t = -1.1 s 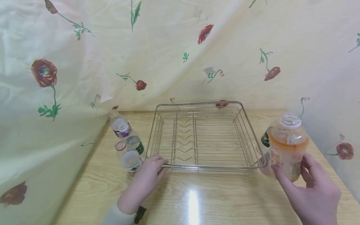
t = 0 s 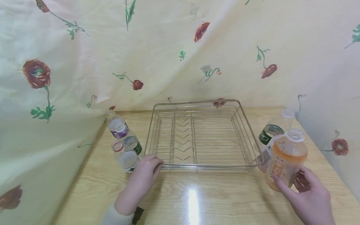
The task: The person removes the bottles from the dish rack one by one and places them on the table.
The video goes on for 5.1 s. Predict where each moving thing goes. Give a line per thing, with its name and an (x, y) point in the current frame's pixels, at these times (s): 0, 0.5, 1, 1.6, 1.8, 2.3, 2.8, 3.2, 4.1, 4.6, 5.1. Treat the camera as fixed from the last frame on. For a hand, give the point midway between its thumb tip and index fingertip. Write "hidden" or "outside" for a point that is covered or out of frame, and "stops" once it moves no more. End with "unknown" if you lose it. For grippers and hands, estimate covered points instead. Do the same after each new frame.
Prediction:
orange-label plastic bottle: (286, 162) (282, 165) (279, 173) (277, 174) stops
right hand: (287, 169) (282, 172) (278, 176) (274, 178) (274, 177) (279, 176) (291, 170) (299, 167) (311, 153) (304, 146) (292, 146)

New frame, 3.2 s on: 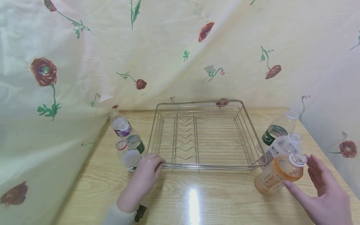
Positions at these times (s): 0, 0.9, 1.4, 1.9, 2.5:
right hand: (303, 168) (315, 154) (308, 147) (297, 146) unknown

